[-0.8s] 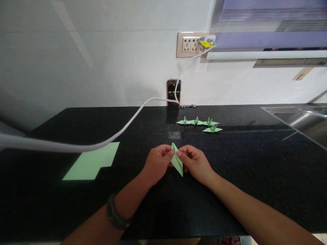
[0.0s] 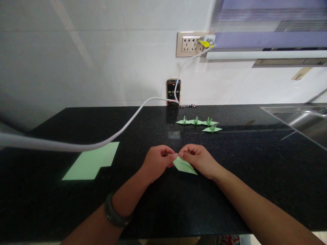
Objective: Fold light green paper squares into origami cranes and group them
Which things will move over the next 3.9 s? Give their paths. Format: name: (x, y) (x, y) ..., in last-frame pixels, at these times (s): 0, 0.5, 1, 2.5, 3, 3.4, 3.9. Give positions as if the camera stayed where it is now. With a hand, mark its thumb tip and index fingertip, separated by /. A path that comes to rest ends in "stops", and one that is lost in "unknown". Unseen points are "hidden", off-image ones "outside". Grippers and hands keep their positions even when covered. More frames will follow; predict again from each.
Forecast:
partly folded light green origami paper: (183, 165) (176, 149) (181, 156) (182, 157) (181, 154) (184, 157) (184, 156)
left hand: (179, 155)/(176, 157) (169, 144)/(166, 147) (183, 159)/(179, 152) (183, 160)/(181, 155) (181, 156)/(176, 147) (183, 160)/(179, 148) (182, 160)/(179, 148)
right hand: (179, 154)/(180, 158) (179, 154)/(180, 152) (182, 150)/(181, 153) (188, 144)/(184, 147) (177, 155)/(181, 150) (178, 156)/(179, 153) (178, 155)/(179, 154)

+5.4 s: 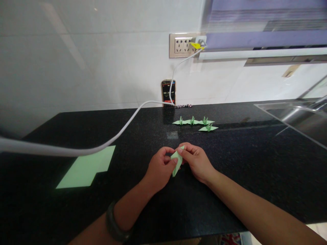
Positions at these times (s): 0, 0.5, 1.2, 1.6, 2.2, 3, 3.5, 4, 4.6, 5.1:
left hand: (179, 159)/(176, 154) (178, 158)/(176, 155) (175, 155)/(176, 154) (177, 154)/(177, 156) (172, 152)/(173, 158) (177, 156)/(175, 161) (176, 156)/(175, 160) (177, 157)/(175, 157) (179, 157)/(175, 158) (181, 160)/(177, 160)
right hand: (179, 149)/(177, 153) (186, 141)/(178, 149) (178, 151)/(178, 155) (179, 150)/(178, 154) (175, 157)/(178, 161) (175, 156)/(174, 154) (175, 157)/(174, 155) (175, 157)/(175, 154) (174, 157)/(172, 154) (178, 151)/(177, 154)

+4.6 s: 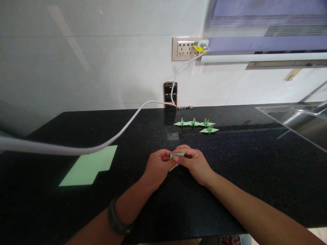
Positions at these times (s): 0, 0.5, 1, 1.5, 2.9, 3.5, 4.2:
partly folded light green origami paper: (176, 159) (178, 158) (181, 160) (177, 156) (173, 155) (175, 154) (174, 151)
left hand: (180, 158)/(176, 158) (182, 161)/(178, 161) (184, 164)/(180, 164) (180, 159)/(176, 158) (175, 152)/(179, 155) (178, 157)/(181, 156) (178, 155)/(181, 153)
right hand: (175, 158)/(173, 155) (180, 152)/(178, 155) (184, 149)/(183, 153) (183, 148)/(178, 149) (178, 158)/(175, 149) (178, 158)/(176, 149) (180, 156)/(175, 144)

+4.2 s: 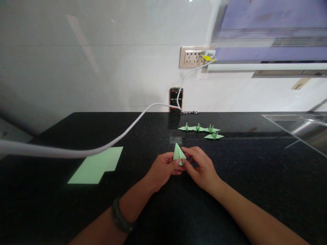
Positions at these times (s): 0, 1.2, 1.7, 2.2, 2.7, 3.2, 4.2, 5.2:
partly folded light green origami paper: (179, 155) (179, 155) (181, 157) (180, 156) (184, 155) (185, 156) (187, 155) (183, 159)
right hand: (185, 161)/(181, 149) (188, 158)/(182, 150) (188, 157)/(184, 155) (189, 157)/(186, 157) (187, 158)/(186, 158) (188, 156)/(186, 158) (188, 158)/(191, 161) (186, 162)/(186, 160)

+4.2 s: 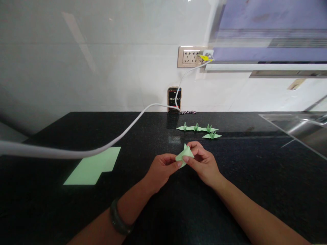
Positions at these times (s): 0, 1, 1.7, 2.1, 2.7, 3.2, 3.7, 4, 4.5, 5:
partly folded light green origami paper: (184, 155) (181, 158) (181, 156) (179, 157) (177, 156) (178, 158) (180, 161) (181, 162) (174, 157) (175, 158)
left hand: (183, 163)/(183, 163) (183, 162)/(188, 161) (185, 162)/(189, 160) (181, 158)/(186, 157) (171, 150)/(182, 153) (175, 154)/(185, 158) (178, 156)/(184, 162) (178, 158)/(180, 168) (171, 153)/(174, 163) (172, 153)/(174, 165)
right hand: (185, 158)/(188, 161) (184, 162)/(184, 160) (183, 161)/(179, 159) (183, 165)/(175, 159) (187, 163)/(176, 155) (182, 167)/(174, 163) (185, 159)/(187, 150) (184, 156)/(183, 158) (176, 176)/(177, 163) (180, 170)/(176, 169)

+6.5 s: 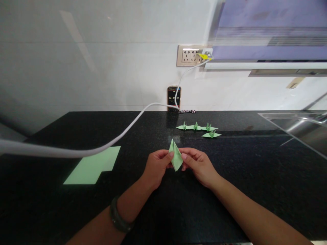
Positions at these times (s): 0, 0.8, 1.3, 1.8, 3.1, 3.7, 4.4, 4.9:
left hand: (174, 152)/(178, 153) (180, 158)/(181, 160) (179, 158)/(181, 160) (176, 155)/(180, 160) (174, 153)/(171, 154) (175, 155)/(172, 157) (180, 158)/(176, 162) (178, 157)/(176, 159)
right hand: (183, 155)/(177, 152) (182, 156)/(178, 157) (181, 157)/(179, 159) (180, 156)/(180, 160) (181, 156)/(183, 157) (181, 157)/(182, 154) (184, 155)/(184, 154) (188, 152)/(184, 151)

